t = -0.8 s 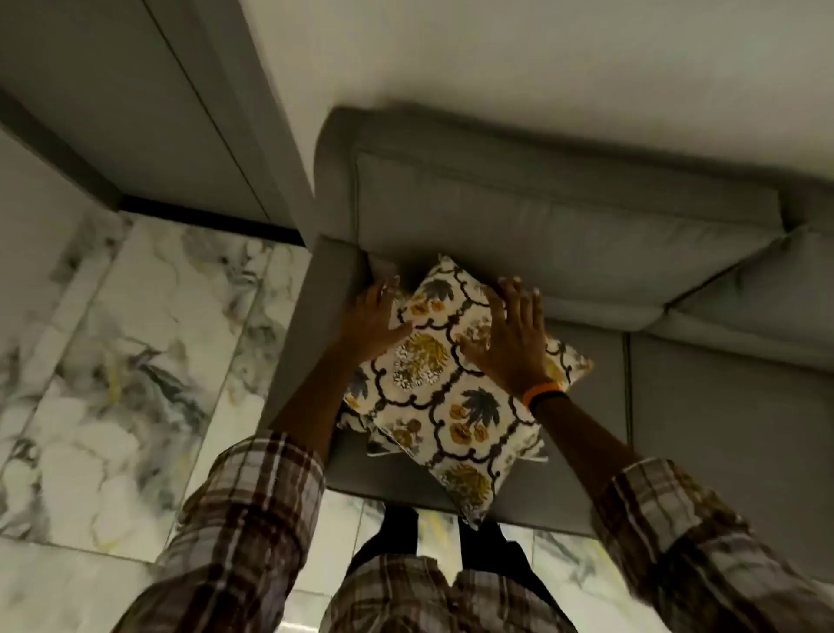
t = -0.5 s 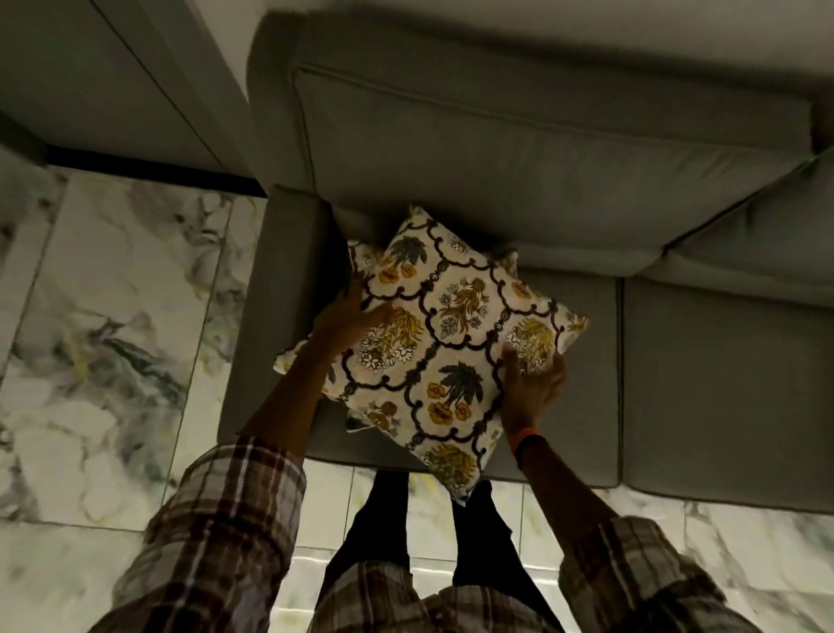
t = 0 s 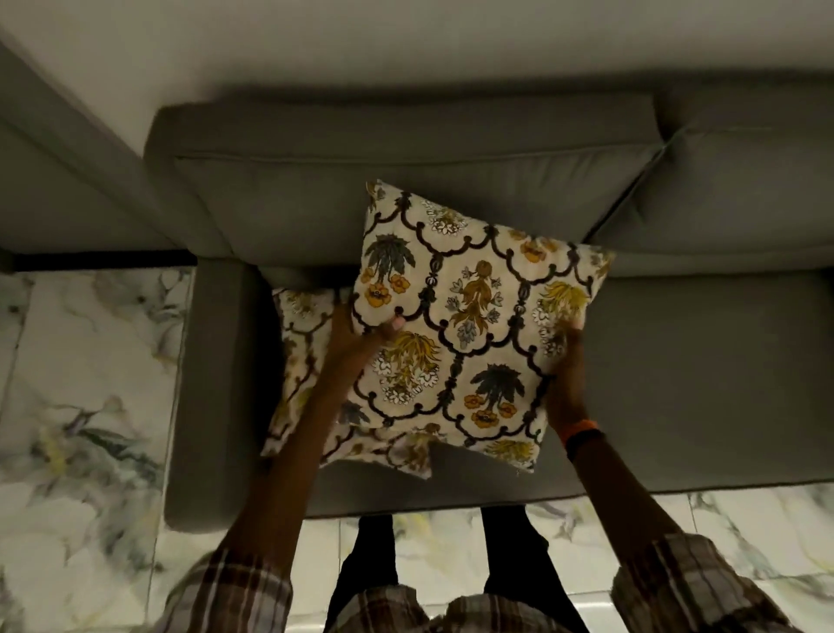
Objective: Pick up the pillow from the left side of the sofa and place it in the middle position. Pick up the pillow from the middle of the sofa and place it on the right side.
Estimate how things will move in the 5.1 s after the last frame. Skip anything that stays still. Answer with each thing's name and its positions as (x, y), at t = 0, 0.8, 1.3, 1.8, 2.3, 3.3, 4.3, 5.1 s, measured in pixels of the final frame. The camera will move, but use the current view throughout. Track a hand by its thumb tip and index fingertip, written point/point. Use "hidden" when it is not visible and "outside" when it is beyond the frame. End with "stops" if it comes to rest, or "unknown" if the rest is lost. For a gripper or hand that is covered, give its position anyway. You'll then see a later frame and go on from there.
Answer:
floral patterned pillow: (467, 329) (590, 280) (603, 279) stops
floral patterned pillow: (310, 365) (310, 365) (310, 365) (377, 374) (492, 350) outside hidden hidden
floral patterned pillow: hidden (394, 377) (394, 377) (394, 377) (394, 377) (394, 377) (394, 377) (304, 292)
left hand: (408, 322)/(373, 295) (571, 303)/(528, 273) (481, 314)/(449, 292) (328, 351)/(285, 367) (488, 377)/(429, 359) outside/(789, 279) (426, 383)/(405, 364) (305, 340)/(256, 316)
right hand: (570, 316)/(555, 309) (670, 274)/(662, 258) (536, 323)/(534, 332) (403, 337)/(408, 329) (570, 343)/(570, 313) outside (467, 369)/(482, 357) (357, 325)/(389, 297)

